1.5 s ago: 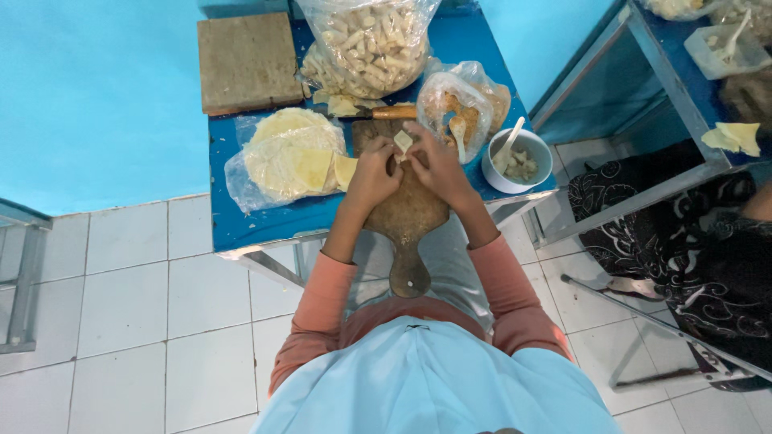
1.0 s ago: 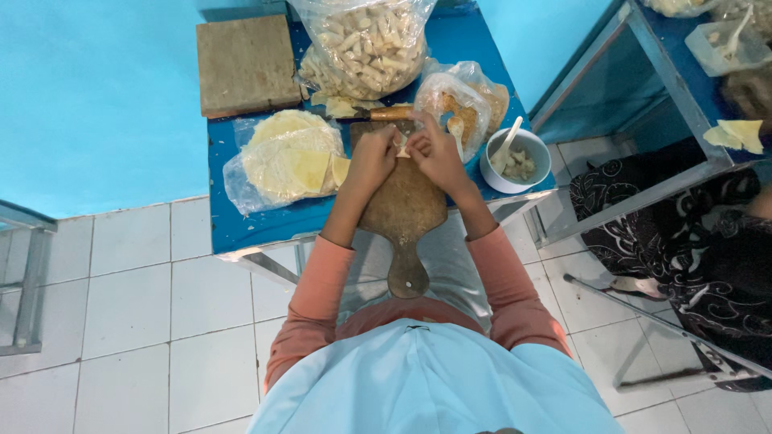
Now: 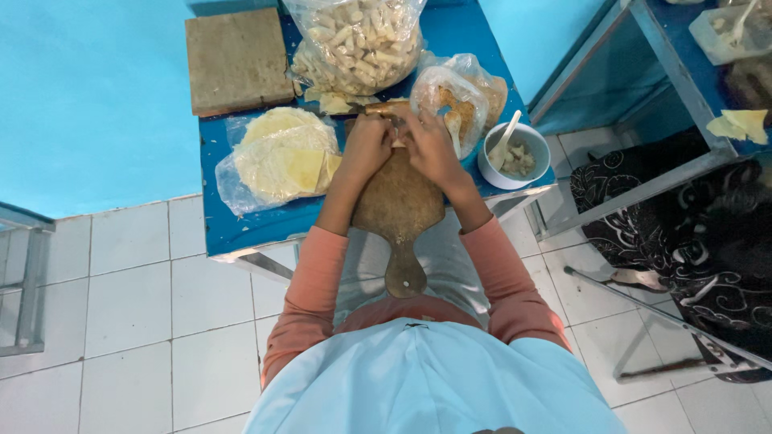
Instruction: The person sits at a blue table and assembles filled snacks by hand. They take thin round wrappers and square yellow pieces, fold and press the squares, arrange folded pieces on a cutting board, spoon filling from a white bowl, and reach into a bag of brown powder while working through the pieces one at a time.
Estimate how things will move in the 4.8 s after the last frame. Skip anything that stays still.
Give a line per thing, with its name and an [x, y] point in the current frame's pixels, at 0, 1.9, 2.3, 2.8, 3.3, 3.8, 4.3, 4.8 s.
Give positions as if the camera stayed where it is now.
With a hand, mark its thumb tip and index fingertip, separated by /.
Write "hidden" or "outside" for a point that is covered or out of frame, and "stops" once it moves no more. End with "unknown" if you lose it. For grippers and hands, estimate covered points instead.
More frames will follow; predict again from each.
plastic bag of brown powder: [457, 102] [457, 102] [453, 111] [457, 85] [454, 107] [449, 112] [456, 118] [460, 115]
left hand: [391, 134]/[392, 133] [387, 130]/[382, 133] [438, 127]/[412, 111] [427, 81]/[422, 82] [425, 110]/[420, 107] [425, 117]/[419, 112] [430, 120]/[425, 115] [435, 122]/[431, 116]
right hand: [405, 142]/[395, 109] outside [474, 126]/[488, 62] [492, 79]/[498, 18] [485, 87]/[485, 43] [480, 76]/[471, 43] [423, 86]/[421, 55] [466, 72]/[462, 27]

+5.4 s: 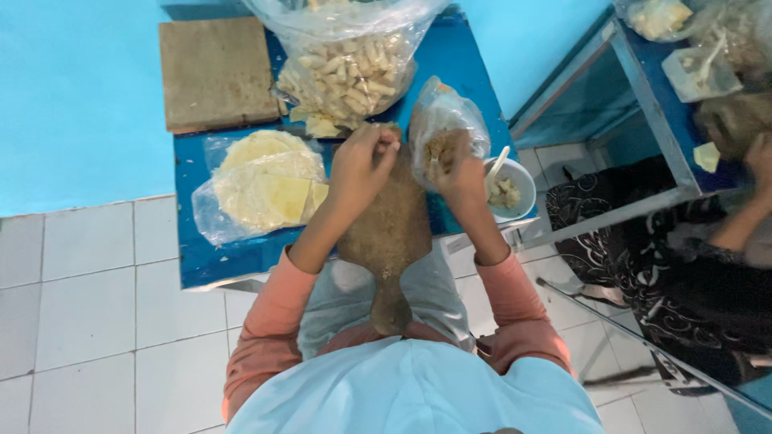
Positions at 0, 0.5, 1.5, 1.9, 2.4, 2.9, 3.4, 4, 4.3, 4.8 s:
stack of cut yellow wrapper pieces: [317, 198] [343, 198] [381, 213] [376, 219] [372, 228] [376, 233] [401, 228] [377, 225] [384, 221] [387, 230]
left hand: [395, 146]/[389, 142] [356, 211]/[343, 194] [379, 227]/[383, 218] [373, 222]/[371, 219] [358, 218]/[353, 224] [366, 220]/[359, 223] [376, 231]/[380, 215] [377, 230]/[376, 219] [389, 240]/[384, 222] [377, 228]/[375, 223]
right hand: [434, 162]/[455, 129] [434, 164]/[456, 136] [389, 231]/[417, 198] [382, 238]/[406, 212] [389, 246]/[395, 242] [388, 246]/[402, 233] [418, 228]/[440, 198] [391, 240]/[414, 214] [397, 236]/[416, 209] [402, 229]/[416, 198]

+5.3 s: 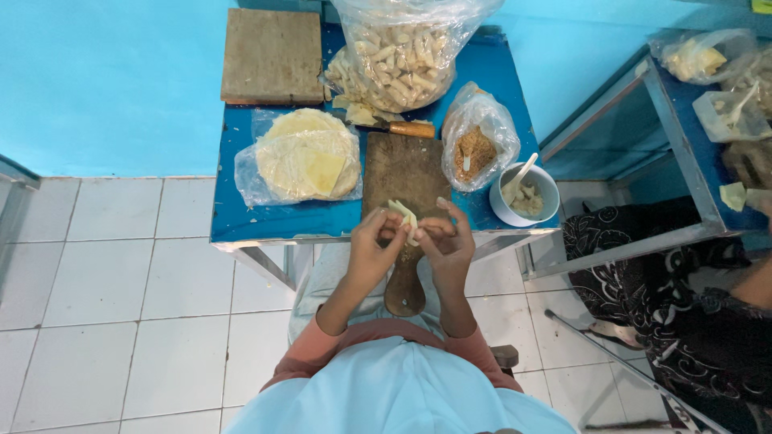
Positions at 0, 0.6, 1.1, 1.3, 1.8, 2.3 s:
stack of cut yellow wrapper pieces: [404, 217] [397, 218] [366, 204] [355, 202] stops
single thin yellow wrapper piece: hidden [424, 214] [440, 207] [448, 175] [409, 173] [414, 169]
left hand: [407, 226]/[403, 221] [386, 213]/[384, 214] [346, 208]/[348, 205] [337, 206]/[340, 205] [334, 210]/[336, 205] [334, 212]/[336, 208]
right hand: [418, 233]/[442, 202] [439, 219]/[451, 198] [463, 211]/[471, 198] [454, 185]/[462, 174] [436, 182]/[430, 150] [432, 167]/[426, 140]

